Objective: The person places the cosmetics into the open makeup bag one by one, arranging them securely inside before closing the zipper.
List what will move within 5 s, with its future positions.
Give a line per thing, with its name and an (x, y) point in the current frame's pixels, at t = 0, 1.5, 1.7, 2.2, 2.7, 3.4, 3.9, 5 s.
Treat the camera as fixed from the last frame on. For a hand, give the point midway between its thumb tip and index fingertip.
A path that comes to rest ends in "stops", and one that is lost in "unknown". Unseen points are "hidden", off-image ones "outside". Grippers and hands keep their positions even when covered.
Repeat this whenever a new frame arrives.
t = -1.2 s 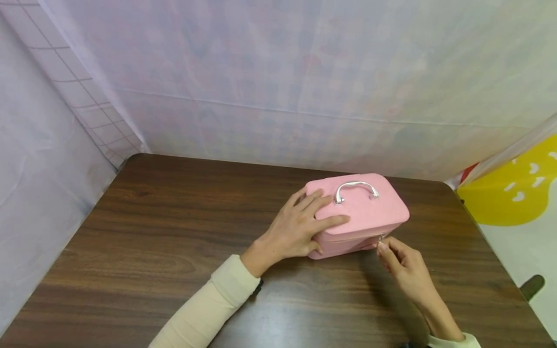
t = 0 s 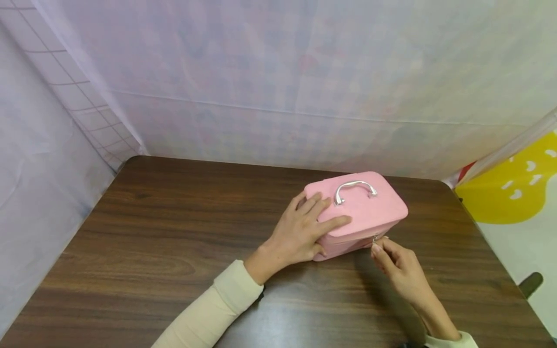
left hand: (342, 234) (353, 239) (353, 240) (356, 240) (357, 239) (360, 239) (347, 237) (345, 240)

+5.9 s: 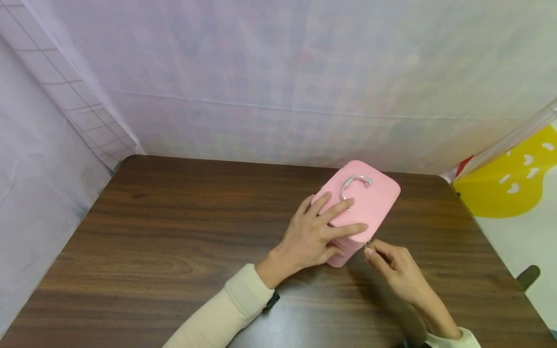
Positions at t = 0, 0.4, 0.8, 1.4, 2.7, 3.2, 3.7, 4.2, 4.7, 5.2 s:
left hand: (359, 239) (361, 237) (364, 236) (367, 235) (376, 233) (377, 231) (381, 229) (377, 231) (354, 225) (345, 228)
right hand: (374, 256) (376, 256) (377, 257) (376, 261) (379, 261) (379, 261) (380, 261) stops

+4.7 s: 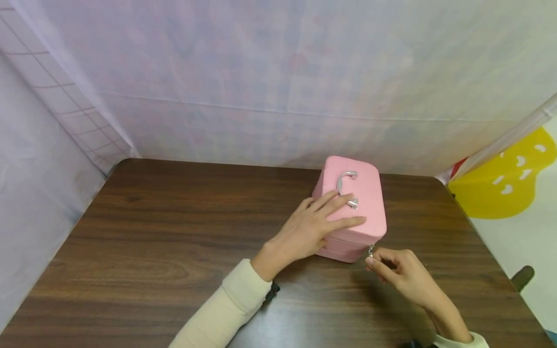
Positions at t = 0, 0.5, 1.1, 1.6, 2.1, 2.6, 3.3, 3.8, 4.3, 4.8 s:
left hand: (350, 228) (341, 230) (347, 231) (353, 232) (355, 232) (356, 233) (360, 232) (360, 232) (364, 233) (370, 235)
right hand: (377, 265) (380, 265) (386, 262) (391, 260) (390, 258) (388, 259) (385, 260) stops

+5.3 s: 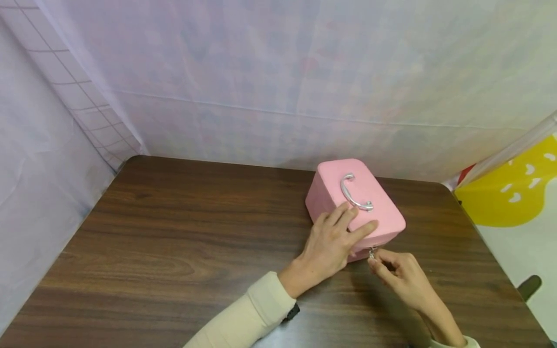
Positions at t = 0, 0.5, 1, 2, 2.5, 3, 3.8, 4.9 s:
left hand: (370, 237) (370, 235) (373, 238) (362, 230) (365, 230) (369, 231) (369, 230) (356, 221)

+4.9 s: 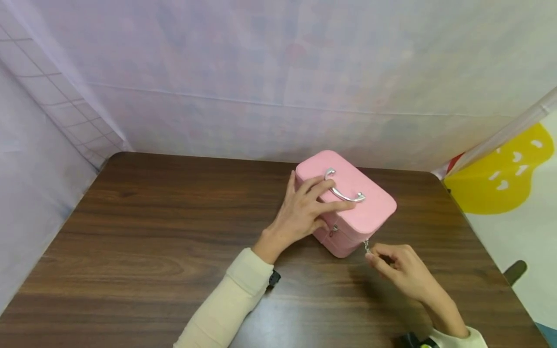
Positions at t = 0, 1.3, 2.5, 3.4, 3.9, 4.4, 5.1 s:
left hand: (346, 215) (353, 209) (355, 210) (355, 209) (355, 212) (345, 212) (361, 229)
right hand: (378, 260) (374, 256) (358, 250) (347, 243) (348, 248) (384, 222) (382, 214)

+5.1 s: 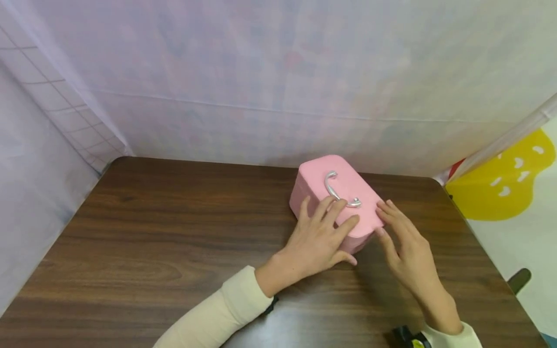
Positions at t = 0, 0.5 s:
pink makeup case with silver handle: (338, 201) (354, 210)
left hand: (360, 235) (337, 213)
right hand: (381, 219) (373, 235)

